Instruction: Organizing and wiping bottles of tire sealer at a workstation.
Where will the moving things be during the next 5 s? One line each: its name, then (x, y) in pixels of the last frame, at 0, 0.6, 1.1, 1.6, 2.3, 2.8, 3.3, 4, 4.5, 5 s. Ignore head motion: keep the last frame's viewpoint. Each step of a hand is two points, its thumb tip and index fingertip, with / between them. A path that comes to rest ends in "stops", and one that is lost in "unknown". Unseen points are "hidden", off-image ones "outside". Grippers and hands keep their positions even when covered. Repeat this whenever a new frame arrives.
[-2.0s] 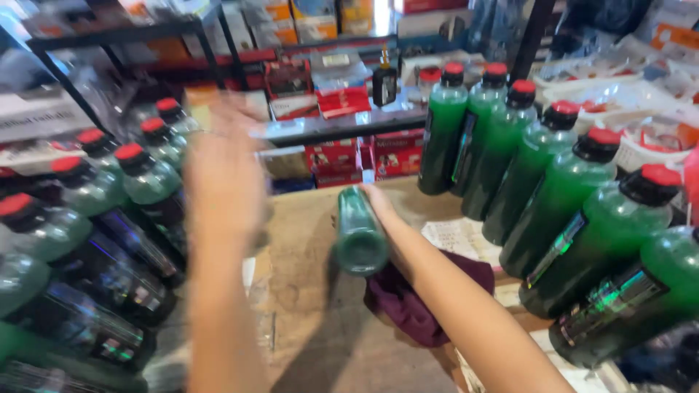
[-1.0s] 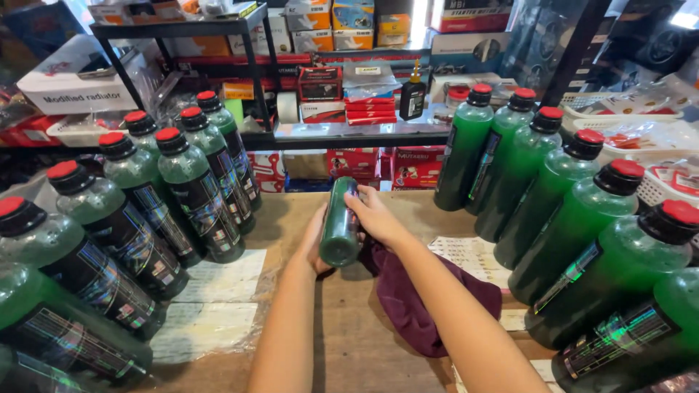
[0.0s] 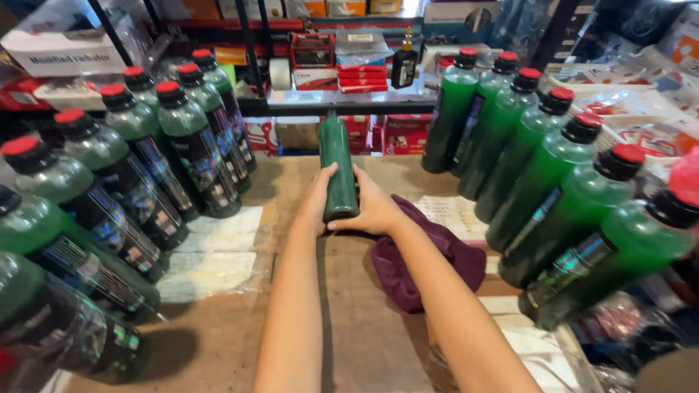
green tire sealer bottle with red cap: (337, 167) (345, 174) (353, 189) (372, 258) (371, 254) (367, 248) (377, 262) (367, 240) (372, 221) (432, 209)
left hand: (332, 162)/(340, 170) (334, 169)/(345, 180) (359, 199)/(341, 187) (392, 266)/(367, 250) (391, 279)/(357, 245) (422, 362)/(349, 245) (423, 337)/(367, 256) (410, 333)/(346, 237) (392, 296)/(347, 235) (385, 297)/(406, 271)
right hand: (326, 233)/(346, 170) (331, 225)/(346, 166) (349, 264)/(363, 182) (364, 322)/(373, 243) (369, 332)/(386, 236) (373, 343)/(366, 251) (380, 336)/(368, 256) (377, 326)/(392, 239) (381, 302)/(395, 240) (401, 282)/(418, 269)

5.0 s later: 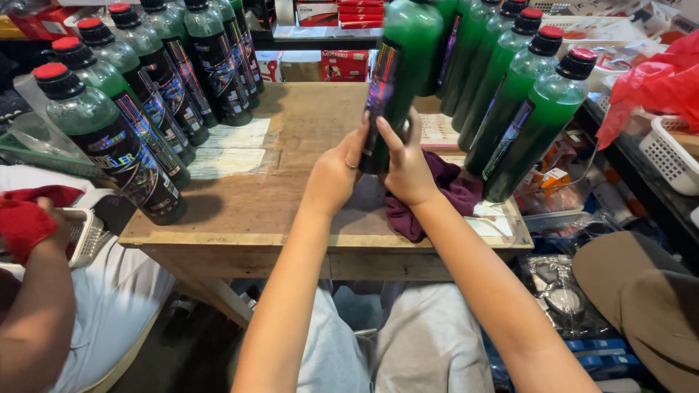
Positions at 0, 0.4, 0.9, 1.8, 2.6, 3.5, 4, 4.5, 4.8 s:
green tire sealer bottle with red cap: (394, 82) (370, 110) (358, 124) (312, 104) (342, 127) (362, 98) (363, 129) (360, 138) (353, 108)
left hand: (361, 161)/(373, 125) (373, 161)/(357, 120) (363, 156)/(349, 122) (362, 179)/(358, 145) (383, 173)/(358, 163) (364, 181)/(347, 142) (375, 180)/(352, 146) (368, 173)/(352, 144) (363, 177)/(337, 129)
right hand: (375, 154)/(381, 121) (366, 172)/(374, 105) (361, 169)/(356, 128) (338, 176)/(356, 117) (351, 190)/(350, 139) (362, 171)/(341, 126) (360, 189)/(350, 135) (377, 174)/(357, 132) (371, 176)/(348, 139)

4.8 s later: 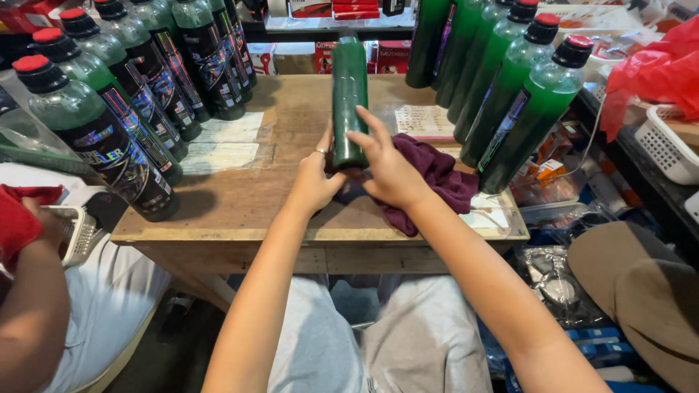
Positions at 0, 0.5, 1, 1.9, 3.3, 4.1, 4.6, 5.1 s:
green tire sealer bottle with red cap: (349, 102) (345, 95) (347, 75) (346, 85) (380, 125) (325, 130) (298, 144) (290, 157)
left hand: (360, 172)/(334, 122) (354, 170)/(344, 142) (353, 165)/(325, 111) (350, 168)/(341, 112) (380, 196)/(353, 132) (358, 180)/(350, 164) (308, 127)/(303, 143) (265, 124)/(293, 143)
right hand: (368, 170)/(345, 132) (348, 165)/(327, 143) (356, 161)/(335, 146) (347, 164)/(331, 145) (395, 121)/(379, 122) (339, 178)/(357, 122) (343, 176)/(355, 125) (370, 142)/(360, 132)

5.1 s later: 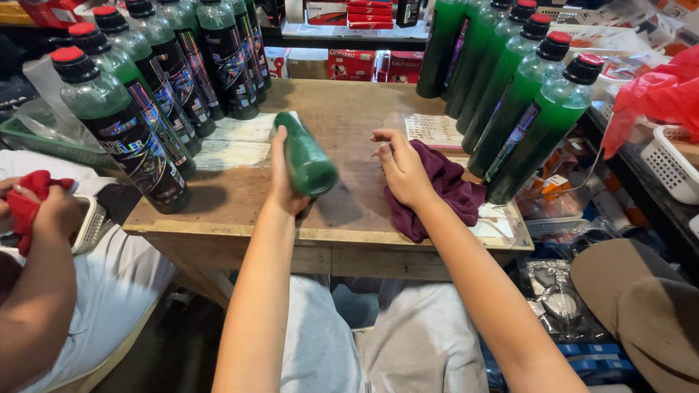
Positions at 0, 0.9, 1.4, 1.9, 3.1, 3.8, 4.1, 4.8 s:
green tire sealer bottle with red cap: (303, 154) (345, 167) (359, 191) (432, 125) (412, 138) (385, 149) (374, 145) (396, 136)
left hand: (280, 121)/(306, 141) (353, 154)/(347, 174) (328, 137)/(344, 172) (308, 136)/(341, 164) (322, 141)/(342, 162) (322, 145)/(340, 163) (329, 152)/(339, 159) (333, 154)/(341, 158)
right hand: (383, 143)/(373, 133) (371, 158)/(362, 136) (365, 149)/(351, 137) (402, 145)/(404, 135) (380, 166)/(382, 143) (389, 128)/(372, 142) (388, 142)/(374, 148) (407, 126)/(388, 130)

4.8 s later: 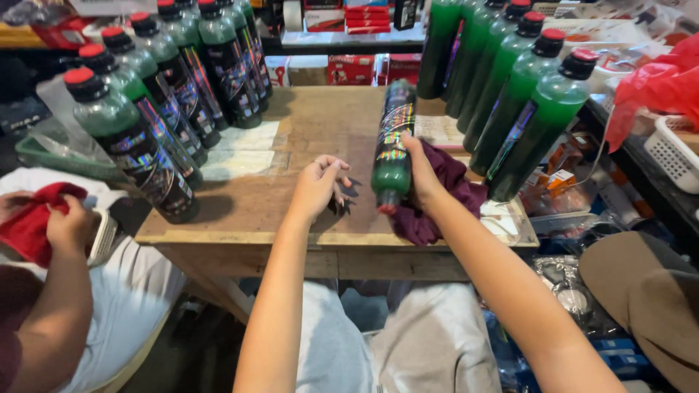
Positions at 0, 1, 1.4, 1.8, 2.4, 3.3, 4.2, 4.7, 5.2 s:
green tire sealer bottle with red cap: (395, 144) (356, 181) (317, 162) (328, 140) (334, 136) (322, 157) (317, 148) (325, 145) (286, 116)
left hand: (334, 164)/(343, 168) (363, 184)/(359, 178) (333, 151)/(324, 149) (353, 173)/(315, 135) (354, 178)/(335, 149) (325, 144)/(330, 158) (323, 150)/(322, 153) (330, 155)/(328, 154) (316, 153)/(280, 138)
right hand: (406, 134)/(388, 139) (365, 163)/(347, 152) (372, 170)/(375, 143) (364, 180)/(362, 153) (366, 184)/(361, 172) (389, 175)/(409, 159) (388, 175)/(406, 157) stops

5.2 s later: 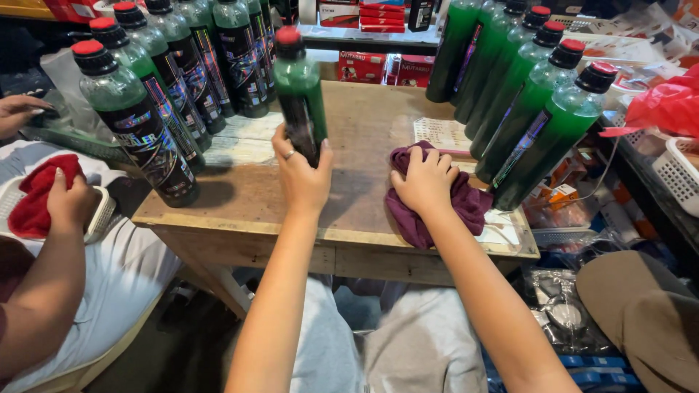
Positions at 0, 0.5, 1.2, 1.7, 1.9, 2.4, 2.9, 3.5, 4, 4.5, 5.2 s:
green tire sealer bottle with red cap: (301, 103) (265, 77) (237, 82) (226, 70) (228, 69) (234, 61) stops
green tire sealer bottle with red cap: (452, 49) (452, 49) (452, 49) (452, 49) (452, 49) (452, 49) (452, 49) (455, 41) (401, 61) (396, 80) (394, 125)
maroon cloth: (437, 196) (437, 196) (437, 196) (437, 196) (437, 196) (423, 184) (419, 162) (435, 181) (432, 144) (486, 103) (407, 136)
left hand: (329, 142)/(293, 125) (305, 118)/(259, 105) (268, 134)/(234, 120) (261, 127)/(220, 112) (263, 126)/(222, 113) (318, 81)/(311, 64) (406, 95)/(399, 69) (456, 74)/(441, 31) (415, 91)/(407, 64) (416, 134)/(380, 88) (408, 180)/(389, 143)
right hand: (396, 174)/(413, 156) (396, 176)/(412, 154) (393, 178)/(405, 154) (391, 180)/(404, 155) (392, 180)/(403, 156) (367, 184)/(363, 152) (370, 176)/(365, 142) (373, 183)/(368, 181) (391, 153)/(385, 141) (516, 59)/(511, 41) (378, 21)/(406, 60)

